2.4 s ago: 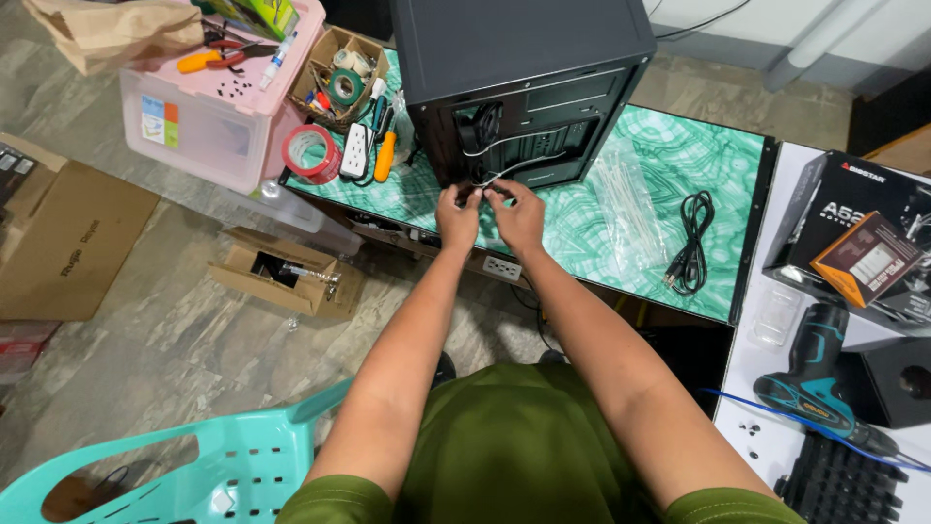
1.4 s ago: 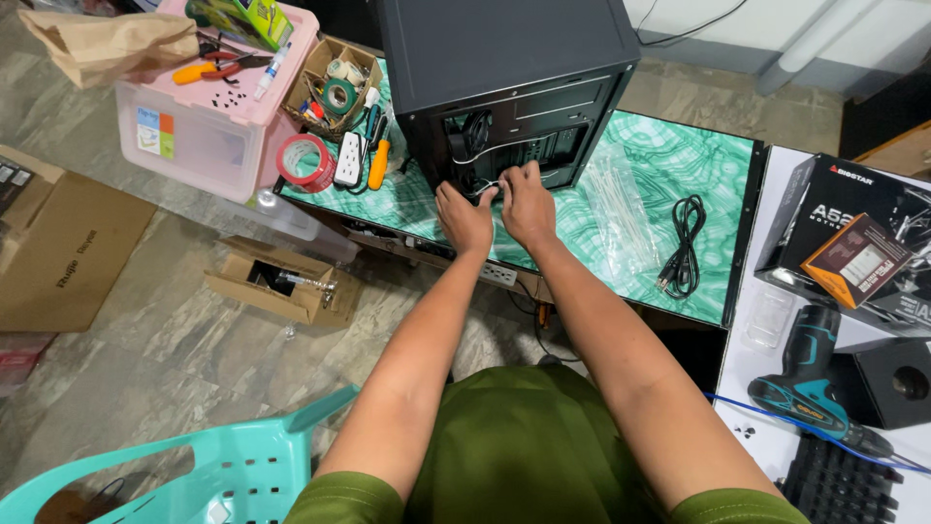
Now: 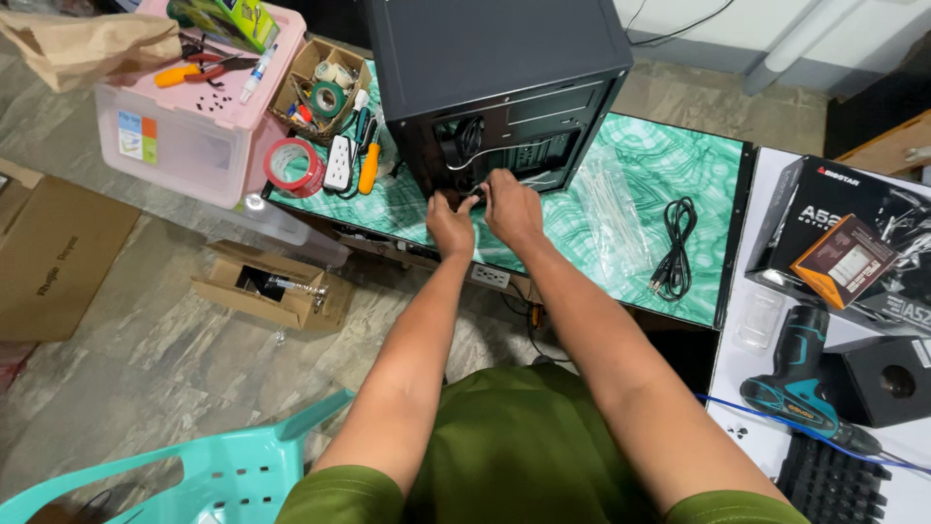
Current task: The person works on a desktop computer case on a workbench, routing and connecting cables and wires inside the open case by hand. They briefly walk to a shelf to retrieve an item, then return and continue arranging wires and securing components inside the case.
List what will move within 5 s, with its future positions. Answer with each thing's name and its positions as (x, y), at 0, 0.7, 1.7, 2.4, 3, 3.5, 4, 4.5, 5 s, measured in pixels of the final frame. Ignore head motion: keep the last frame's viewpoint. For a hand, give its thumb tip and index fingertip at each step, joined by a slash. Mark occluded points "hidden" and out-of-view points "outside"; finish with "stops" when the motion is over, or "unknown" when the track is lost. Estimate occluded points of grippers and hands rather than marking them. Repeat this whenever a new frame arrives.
black desktop computer case: (498, 87) (498, 87) (498, 87) (498, 87) (498, 87) (498, 87) (498, 87) (504, 70) (503, 68)
left hand: (476, 195)/(454, 195) (480, 186)/(426, 150) (473, 187)/(424, 153) (470, 193)/(457, 200) (476, 186)/(400, 152) (480, 182)/(403, 153) (471, 173)/(390, 134) (469, 136)/(407, 121) (477, 137)/(406, 112)
right hand: (485, 187)/(492, 186) (496, 188)/(496, 185) (497, 182)/(500, 180) (487, 190)/(489, 182) (487, 189)/(493, 172) (500, 198)/(494, 182) (491, 168)/(493, 149) (485, 148)/(480, 138) (499, 146)/(489, 136)

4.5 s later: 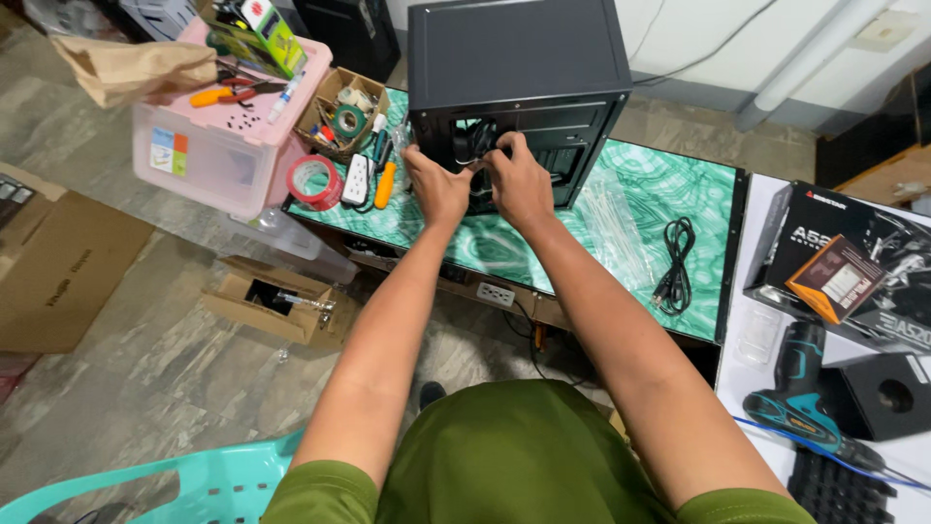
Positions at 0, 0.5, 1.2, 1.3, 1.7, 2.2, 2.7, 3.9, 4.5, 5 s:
black desktop computer case: (515, 96) (514, 93) (516, 98) (515, 98) (518, 97) (529, 90) (539, 86) (530, 96) (535, 103) (535, 103)
thin white wire: (484, 160) (487, 161) (488, 162) (487, 161) (493, 157) (522, 148) (522, 148) (500, 155) stops
left hand: (477, 160)/(420, 145) (485, 161)/(419, 136) (483, 163)/(414, 137) (482, 162)/(418, 139) (482, 160)/(419, 140) (503, 151)/(438, 134) (514, 153)/(453, 142) (500, 155)/(442, 142) (464, 258)/(459, 248) (450, 269)/(444, 267)
right hand: (493, 170)/(489, 161) (506, 169)/(496, 160) (505, 172)/(496, 163) (510, 177)/(500, 162) (516, 177)/(508, 161) (548, 109)/(564, 73) (534, 162)/(537, 139) (517, 153)/(517, 150) (500, 213)/(509, 198) (592, 187)/(622, 172)

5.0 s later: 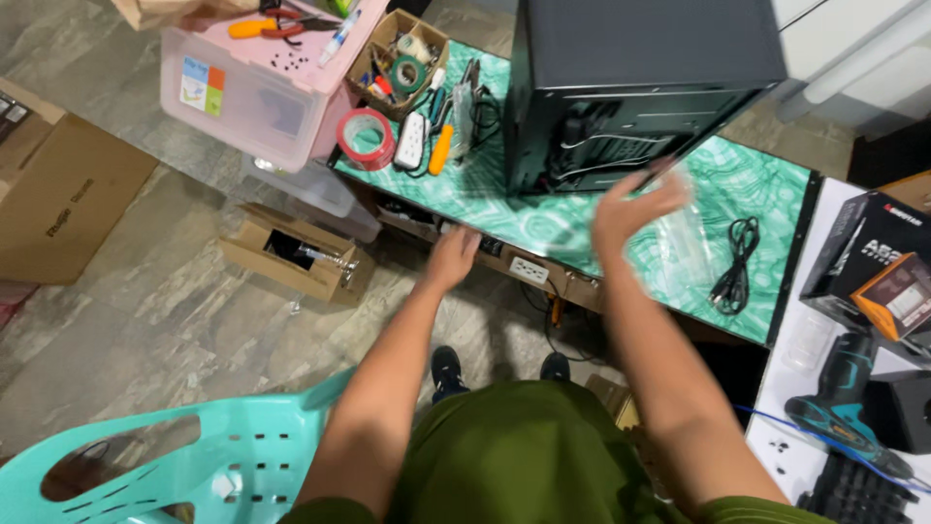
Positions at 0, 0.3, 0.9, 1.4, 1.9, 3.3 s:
black desktop computer case: (637, 80) (639, 85) (627, 102) (649, 93) (661, 98) (661, 98)
left hand: (479, 239)/(472, 235) (574, 72)/(543, 31) (574, 24)/outside (552, 34)/outside (496, 105)/(492, 65) (429, 94)/(438, 91)
right hand: (644, 170)/(680, 159) (793, 50)/(816, 17) (700, 72)/(724, 49) (575, 24)/outside (457, 64)/(455, 22) (421, 120)/(417, 88)

